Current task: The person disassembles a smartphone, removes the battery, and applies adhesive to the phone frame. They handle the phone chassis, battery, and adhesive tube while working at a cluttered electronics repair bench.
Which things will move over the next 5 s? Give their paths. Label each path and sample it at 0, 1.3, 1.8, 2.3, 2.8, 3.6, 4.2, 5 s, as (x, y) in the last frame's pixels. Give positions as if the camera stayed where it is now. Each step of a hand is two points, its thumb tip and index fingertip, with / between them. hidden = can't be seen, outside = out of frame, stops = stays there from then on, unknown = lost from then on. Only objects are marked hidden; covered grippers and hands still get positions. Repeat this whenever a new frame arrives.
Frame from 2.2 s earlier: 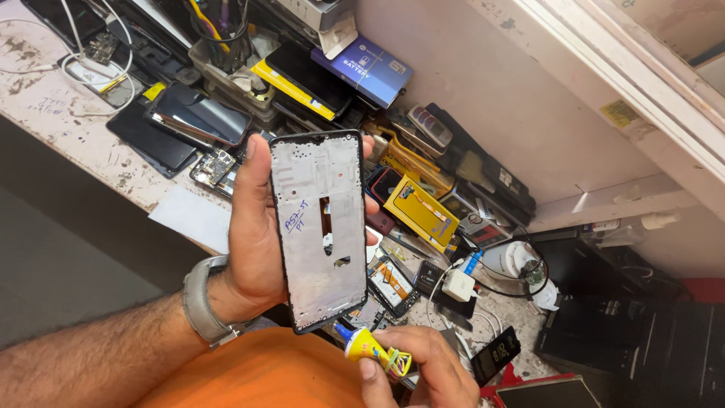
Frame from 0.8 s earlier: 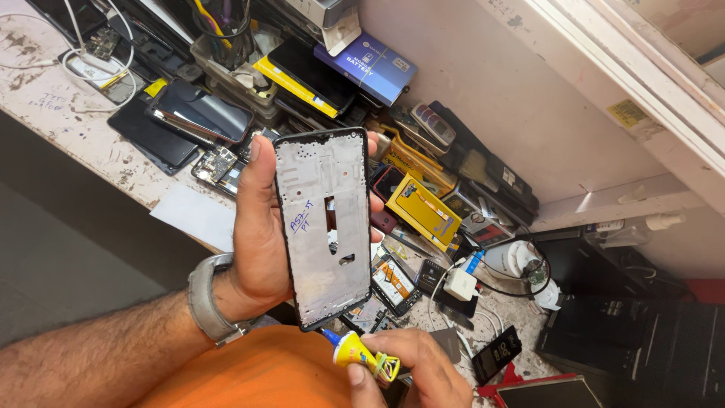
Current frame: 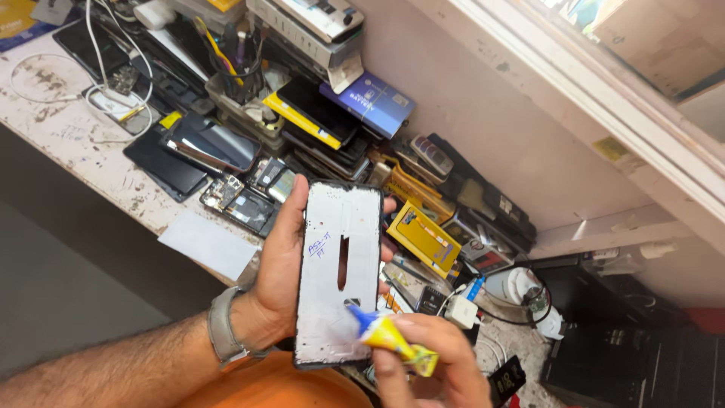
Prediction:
smartphone chassis frame: (339, 274) (336, 295) (338, 295) (339, 301) (342, 301) (129, 245) (178, 259) (215, 244)
yellow adhesive tube with blue nozzle: (391, 339) (436, 289) (437, 290) (440, 289) (441, 279) (258, 272) (263, 261) (263, 261)
replacement screen with yellow backing: (424, 238) (424, 238) (424, 238) (424, 238) (424, 238) (424, 238) (431, 243) (455, 240)
left hand: (293, 175)/(392, 204) (305, 191)/(406, 231) (302, 191)/(408, 230) (298, 200)/(400, 232) (312, 200)/(409, 241) (72, 177)/(161, 181) (183, 201)/(216, 209) (165, 163)/(243, 186)
right hand: (384, 348)/(406, 327) (422, 298)/(441, 281) (426, 301)/(445, 284) (429, 299)/(447, 283) (433, 290)/(445, 274) (262, 279)/(267, 267) (440, 282)/(459, 257) (458, 267)/(487, 243)

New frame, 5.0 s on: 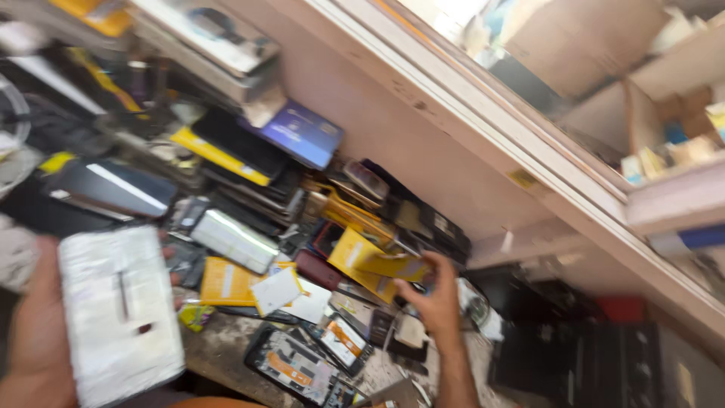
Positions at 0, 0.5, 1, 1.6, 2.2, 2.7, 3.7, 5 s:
smartphone chassis frame: (122, 314) (197, 305) (175, 296) (202, 307) (237, 318) (257, 329) (277, 328) (315, 333)
replacement screen with yellow backing: (391, 266) (430, 316) (419, 318) (398, 323) (329, 351) (292, 347) (224, 347) hidden
left hand: (40, 234)/(154, 239) (106, 230)/(220, 233) (68, 223)/(205, 227) (111, 264)/(226, 239) (158, 283)/(265, 250) (194, 309)/(273, 246) (237, 341)/(284, 256) (287, 298)/(306, 303)
right hand: (400, 285)/(425, 257) (486, 297)/(454, 269) (397, 295)/(387, 294) (426, 340)/(423, 295) (356, 382)/(380, 320) (312, 381)/(354, 319) (271, 365)/(298, 310) (353, 315)/(334, 305)

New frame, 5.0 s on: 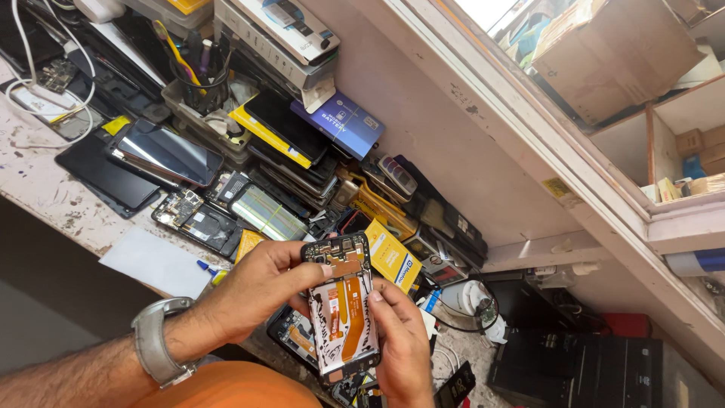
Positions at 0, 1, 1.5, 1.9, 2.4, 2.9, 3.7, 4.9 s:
smartphone chassis frame: (341, 307) (339, 294) (336, 294) (331, 288) (319, 285) (309, 297) (301, 289) (216, 262)
orange and silver phone battery: hidden hidden hidden hidden hidden hidden (374, 294) (360, 301)
left hand: (322, 269)/(336, 277) (317, 283)/(337, 272) (316, 282)/(336, 275) (315, 285)/(328, 286) (290, 262)/(309, 260) (284, 281)/(305, 275) (273, 288)/(290, 283) (175, 246)/(192, 237)
right hand: (377, 296)/(358, 285) (326, 303)/(339, 279) (320, 304)/(329, 278) (314, 306)/(322, 277) (330, 310)/(367, 265) (302, 293)/(319, 274) (292, 292)/(331, 242) (353, 294)/(361, 280)

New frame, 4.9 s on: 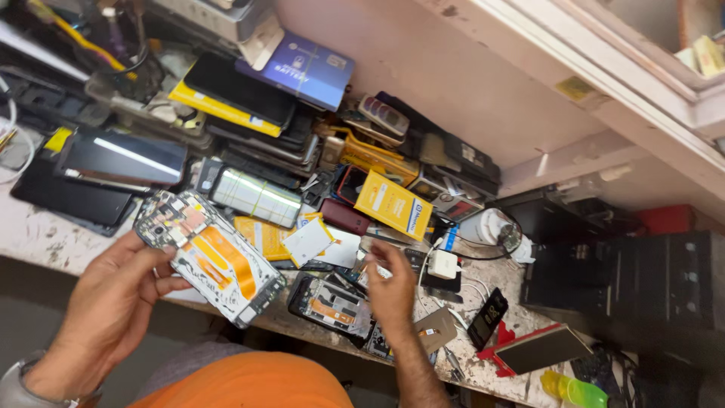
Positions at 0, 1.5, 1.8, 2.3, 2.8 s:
smartphone chassis frame: (211, 258) (252, 268) (277, 270) (279, 273) (285, 272)
orange and silver phone battery: (374, 260) (369, 266) (306, 287) (291, 289) (292, 288)
left hand: (160, 254)/(176, 239) (210, 251)/(226, 238) (240, 260)/(257, 242) (246, 260)/(261, 243) (252, 262)/(265, 240)
right hand: (365, 255)/(371, 238) (373, 263)/(371, 228) (310, 281)/(322, 248) (291, 285)/(307, 259) (292, 284)/(310, 255)

